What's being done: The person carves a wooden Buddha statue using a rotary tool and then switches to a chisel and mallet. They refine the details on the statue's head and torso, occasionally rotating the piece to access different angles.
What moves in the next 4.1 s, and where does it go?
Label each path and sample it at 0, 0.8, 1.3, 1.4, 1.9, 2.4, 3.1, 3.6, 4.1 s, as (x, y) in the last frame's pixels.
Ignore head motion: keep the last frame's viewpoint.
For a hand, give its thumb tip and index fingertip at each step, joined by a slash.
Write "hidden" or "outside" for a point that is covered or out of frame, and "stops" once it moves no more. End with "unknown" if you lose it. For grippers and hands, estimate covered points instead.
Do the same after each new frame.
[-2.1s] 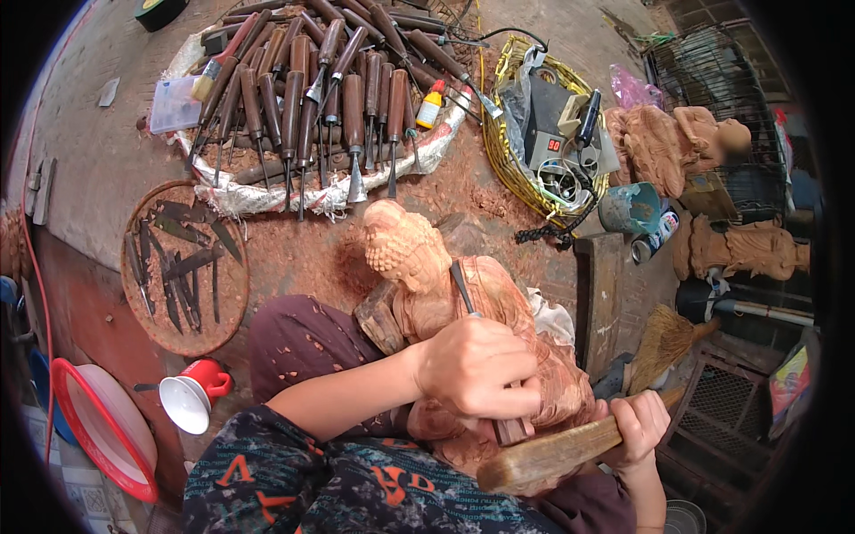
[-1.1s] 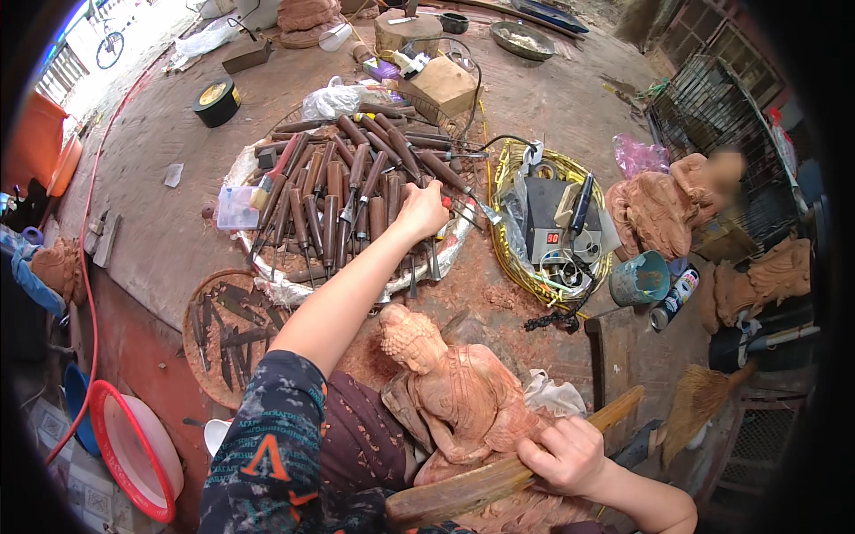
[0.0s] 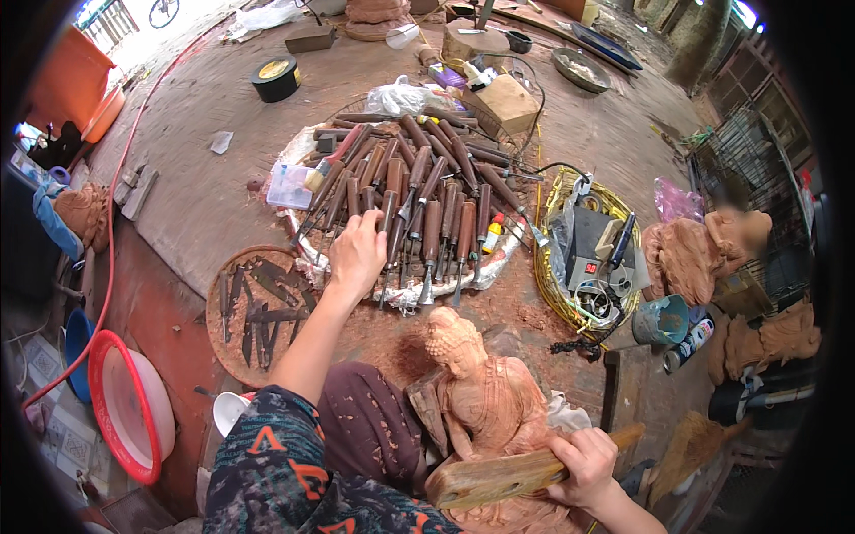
flat wooden mallet with holes: (521, 473) (526, 470) (530, 468) (531, 469) (536, 465) (537, 466) (530, 470) stops
left hand: (382, 234)/(377, 218) (339, 252)/(341, 231) (338, 253)/(335, 245) (367, 263)/(360, 260) (365, 260)/(358, 258) (350, 274)/(349, 264) (377, 264)/(370, 253) (360, 233)/(359, 225) (390, 232)/(387, 227)

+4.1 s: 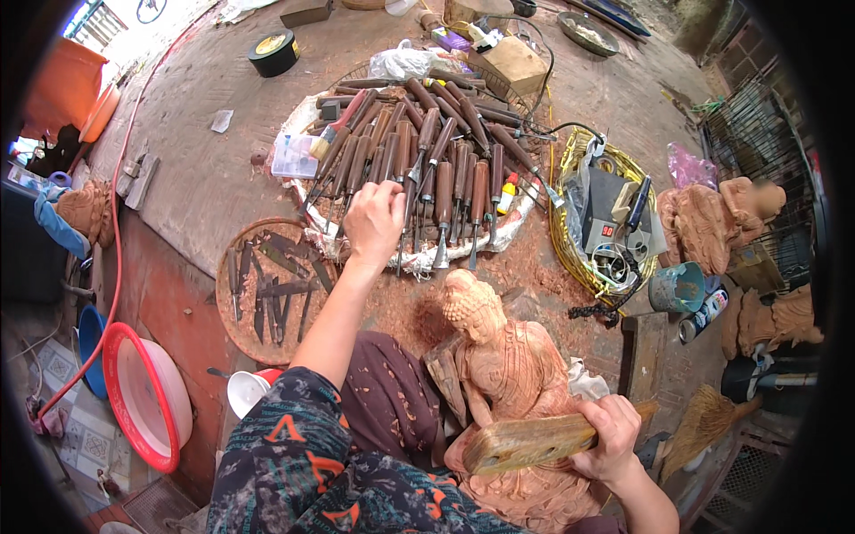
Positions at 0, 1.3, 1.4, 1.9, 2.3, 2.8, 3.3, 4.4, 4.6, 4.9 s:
wood-handled chisel with wide flared blade: (423, 142) (435, 128) (425, 132) (422, 128) (421, 102) (422, 126) stops
left hand: (400, 195)/(397, 191) (450, 138)/(447, 142) (440, 140)/(433, 141) (447, 128)/(423, 123) (434, 79)/(412, 86) (448, 119)/(435, 136) (406, 120)/(394, 116) (362, 116)/(356, 114) (352, 135)/(340, 123) (331, 119)/(329, 115)

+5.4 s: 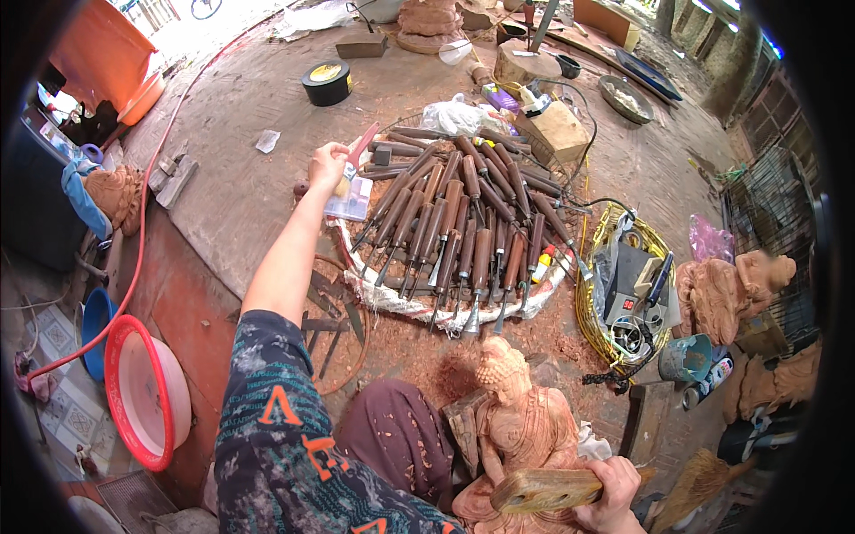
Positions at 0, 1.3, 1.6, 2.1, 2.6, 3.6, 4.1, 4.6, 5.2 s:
flat wooden mallet with holes: (561, 489) (558, 490) (556, 487) (551, 489) stops
left hand: (343, 156)/(343, 148) (401, 224)/(391, 200) (389, 223)/(383, 192) (392, 220)/(393, 207) (450, 256)/(456, 241) (461, 254)/(465, 247) (481, 267)/(476, 264) (487, 225)/(482, 215) (482, 250)/(483, 233)

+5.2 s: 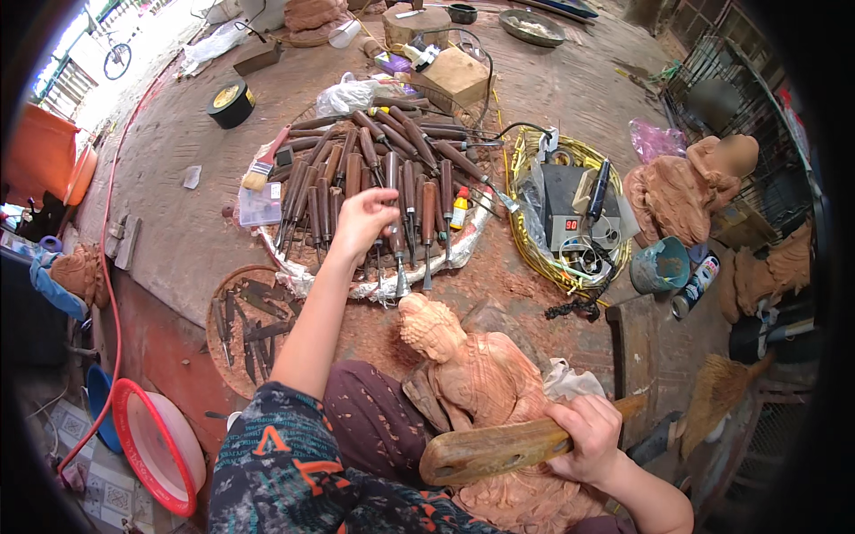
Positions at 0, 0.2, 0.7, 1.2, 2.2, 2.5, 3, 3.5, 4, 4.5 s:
flat wooden mallet with holes: (518, 445) (519, 445) (517, 451) (513, 453) (645, 477) (619, 499) (577, 511) (579, 503) (578, 498) (576, 490)
wood-handled narrow gouge: hidden hidden hidden (370, 129) (522, 419) (509, 419) (510, 420) (512, 416) (508, 413) (500, 406)
left hand: (398, 213)/(397, 196) (362, 259)/(363, 238) (383, 143)/(377, 146) (377, 128)/(381, 126) (547, 457)/(555, 448) (546, 469)/(545, 444) (548, 474)/(535, 447) (551, 471)/(538, 447) (554, 466)/(538, 433) (546, 453)/(530, 418)
right hand: (542, 442)/(548, 411) (543, 442)/(549, 411) (540, 449)/(546, 417) (537, 446)/(544, 418) (607, 446)/(637, 426) (596, 454)/(625, 439) (604, 449)/(610, 457) (610, 443)/(618, 450) (611, 438)/(619, 443) (610, 437)/(618, 436)

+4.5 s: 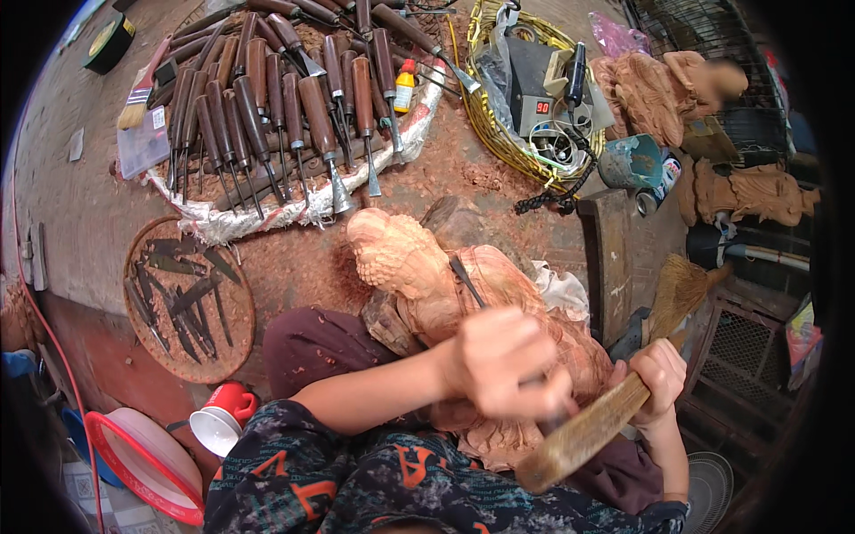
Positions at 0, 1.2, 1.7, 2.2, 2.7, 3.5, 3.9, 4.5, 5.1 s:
flat wooden mallet with holes: (598, 422) (600, 420) (606, 416) (613, 432) (646, 440) (628, 434) (632, 437) (654, 383) (674, 362)
wood-handled narrow gouge: (512, 350) (500, 355) (499, 346) (500, 364) (488, 363) (504, 357) (518, 348) (524, 311) (547, 390)
left hand: (575, 399)/(556, 364) (563, 414)/(545, 378) (567, 405)/(541, 360) (565, 429)/(556, 395) (561, 437)/(548, 386) (572, 412)/(543, 383) (580, 392)/(558, 368) (584, 357)/(572, 328) (599, 460)/(601, 435)
right hand: (621, 359)/(637, 363) (621, 363)/(638, 367) (621, 362)/(639, 364) (619, 363)/(637, 367) (623, 380)/(650, 389) (633, 364)/(650, 370) (634, 356)/(650, 360) (635, 356)/(652, 355) (614, 382)/(640, 357)

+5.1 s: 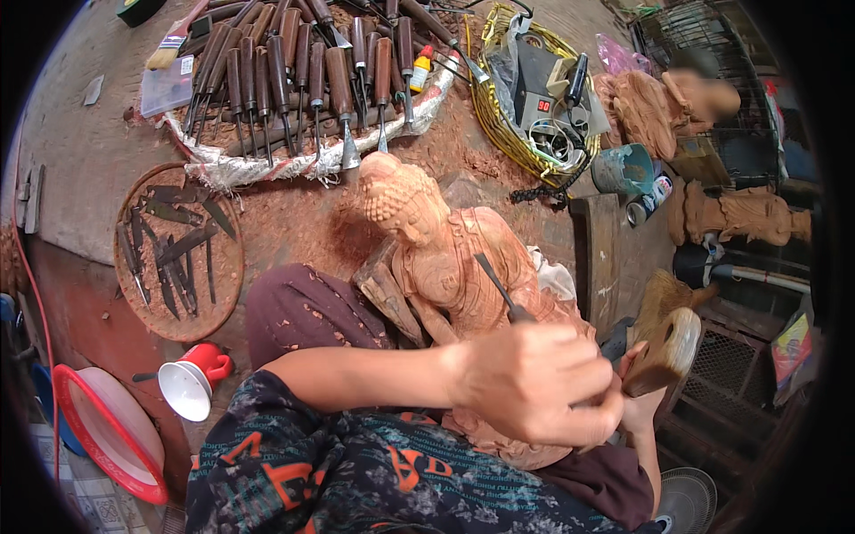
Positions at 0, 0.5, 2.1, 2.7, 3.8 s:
flat wooden mallet with holes: (664, 354) (590, 350) (704, 112) (665, 181) (727, 215)
wood-handled narrow gouge: (545, 344) (402, 151) (487, 145) (529, 216) (495, 176)
left hand: (601, 424)/(604, 391) (339, 118)/(406, 85) (551, 109)/(554, 118) (609, 226)/(603, 204) (582, 182)/(553, 184)
right hand: (603, 373)/(630, 349) (571, 381)/(597, 343) (693, 158)/(694, 79) (686, 258)/(694, 193) (663, 282)/(693, 214)

